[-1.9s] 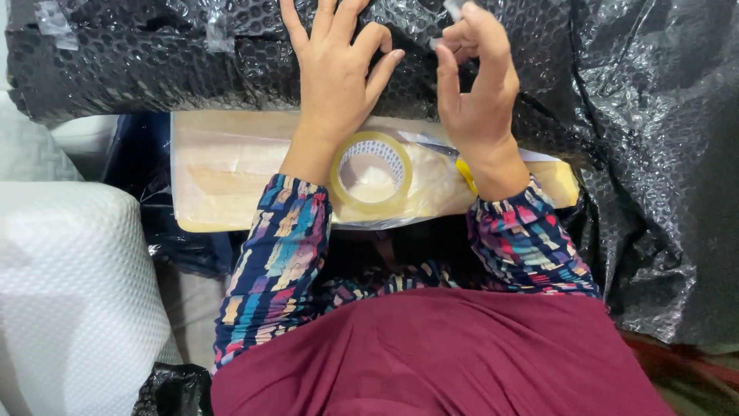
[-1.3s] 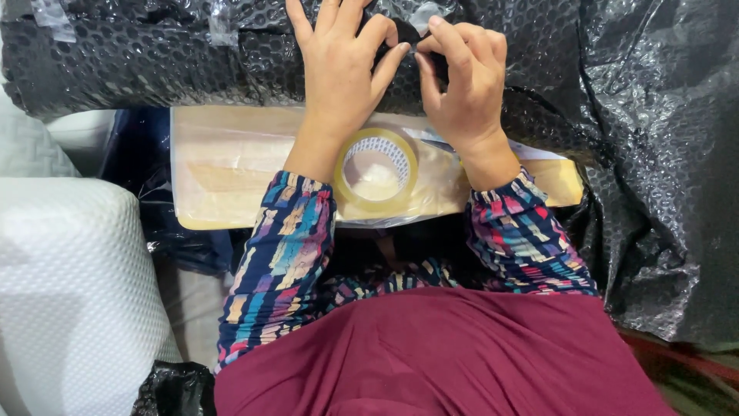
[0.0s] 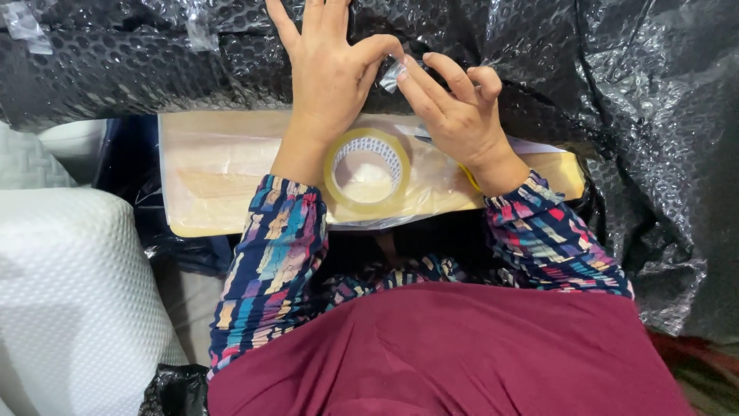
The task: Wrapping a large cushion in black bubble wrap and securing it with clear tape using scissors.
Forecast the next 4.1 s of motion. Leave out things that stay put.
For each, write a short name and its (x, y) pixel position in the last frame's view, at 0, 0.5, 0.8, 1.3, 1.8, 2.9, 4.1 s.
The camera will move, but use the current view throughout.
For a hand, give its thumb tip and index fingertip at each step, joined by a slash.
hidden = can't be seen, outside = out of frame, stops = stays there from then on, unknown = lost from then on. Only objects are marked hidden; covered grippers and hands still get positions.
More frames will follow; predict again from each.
cushion wrapped in black bubble wrap: (266, 52) (268, 49) (272, 42) (329, 27) (418, 19) (481, 15) (366, 45)
short piece of clear tape: (391, 76) (395, 82) (397, 82) (466, 77) stops
left hand: (391, 49)/(397, 50) (399, 48)/(392, 42) (397, 51)/(389, 44) (398, 42)/(394, 47) (501, 108)/(510, 78) (500, 116)/(527, 83) (468, 85)/(493, 35)
right hand: (412, 83)/(399, 73) (410, 82)/(404, 81) (423, 81)/(410, 80) (564, 115)/(629, 90) (571, 152)/(657, 102) (611, 147)/(685, 129) (498, 68)/(531, 15)

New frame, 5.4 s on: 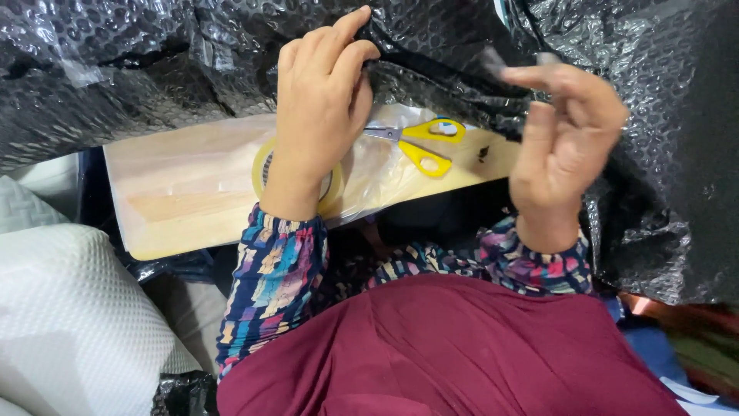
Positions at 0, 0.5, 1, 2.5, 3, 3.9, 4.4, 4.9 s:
cushion wrapped in black bubble wrap: (242, 55) (255, 61) (283, 48) (288, 41) (293, 42) (285, 34) (282, 39) (274, 41)
short piece of clear tape: (493, 61) (544, 83) (545, 70) (532, 76) (531, 73) (574, 69) (522, 108) (534, 108)
short piece of clear tape: (547, 60) (599, 82) (603, 39) (587, 91) (592, 87) hidden hidden (615, 113)
left hand: (361, 71)/(375, 52) (432, 151)/(429, 141) (435, 167)/(448, 144) (449, 179)/(449, 80) (444, 149)/(438, 140) (441, 143)/(455, 127) (454, 150)/(458, 131) (463, 116)/(456, 119)
right hand: (537, 101)/(567, 75) (529, 140)/(604, 85) (521, 107)/(612, 42) (526, 142)/(584, 96) (525, 131)/(593, 89) (517, 110)/(618, 96) (510, 151)/(587, 129) (542, 142)/(628, 112)

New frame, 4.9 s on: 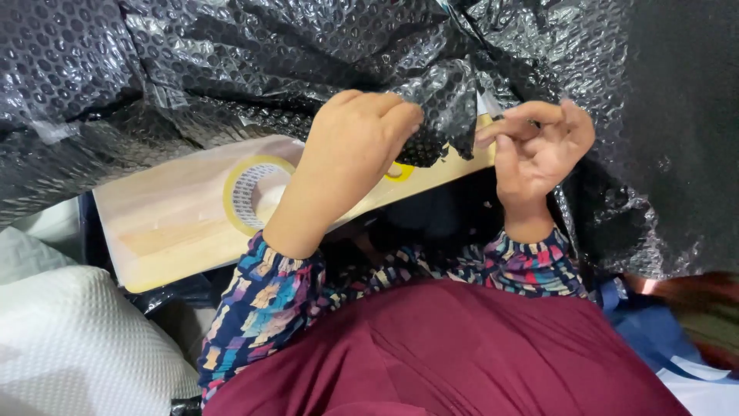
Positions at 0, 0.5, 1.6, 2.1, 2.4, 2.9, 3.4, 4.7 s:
cushion wrapped in black bubble wrap: (219, 69) (213, 63) (183, 70) (184, 62) (177, 61) (141, 58) (96, 74) (92, 76)
short piece of clear tape: (490, 106) (427, 70) (486, 55) (459, 61) (492, 85) (369, 135) (374, 59) outside
short piece of clear tape: (566, 104) (494, 23) hidden (530, 38) (580, 56) hidden hidden outside
left hand: (416, 122)/(410, 125) (434, 125)/(439, 103) (359, 121)/(355, 119) (316, 144)/(307, 128) (257, 113)/(257, 106) (258, 130)/(264, 124) (239, 99)/(226, 87) (193, 80)/(181, 61)
right hand: (503, 138)/(576, 102) (446, 101)/(501, 38) (463, 120)/(540, 73) (480, 95)/(529, 37) (503, 118)/(584, 63) (372, 154)/(372, 137) (393, 87)/(377, 65) (421, 22)/outside

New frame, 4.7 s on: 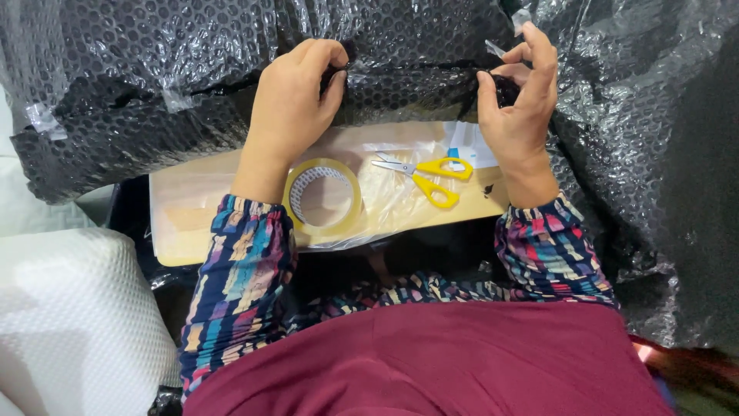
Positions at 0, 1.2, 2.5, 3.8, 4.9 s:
cushion wrapped in black bubble wrap: (271, 64) (256, 62) (239, 68) (236, 60) (239, 54)
short piece of clear tape: (495, 50) (360, 66) (363, 55) (368, 57) (382, 60)
left hand: (337, 77)/(342, 60) (343, 55)/(341, 44) (344, 50)/(340, 42) (342, 51)/(340, 44) (339, 48)/(343, 37)
right hand: (486, 75)/(528, 29) (382, 70)/outside (381, 51)/outside (391, 65)/outside outside

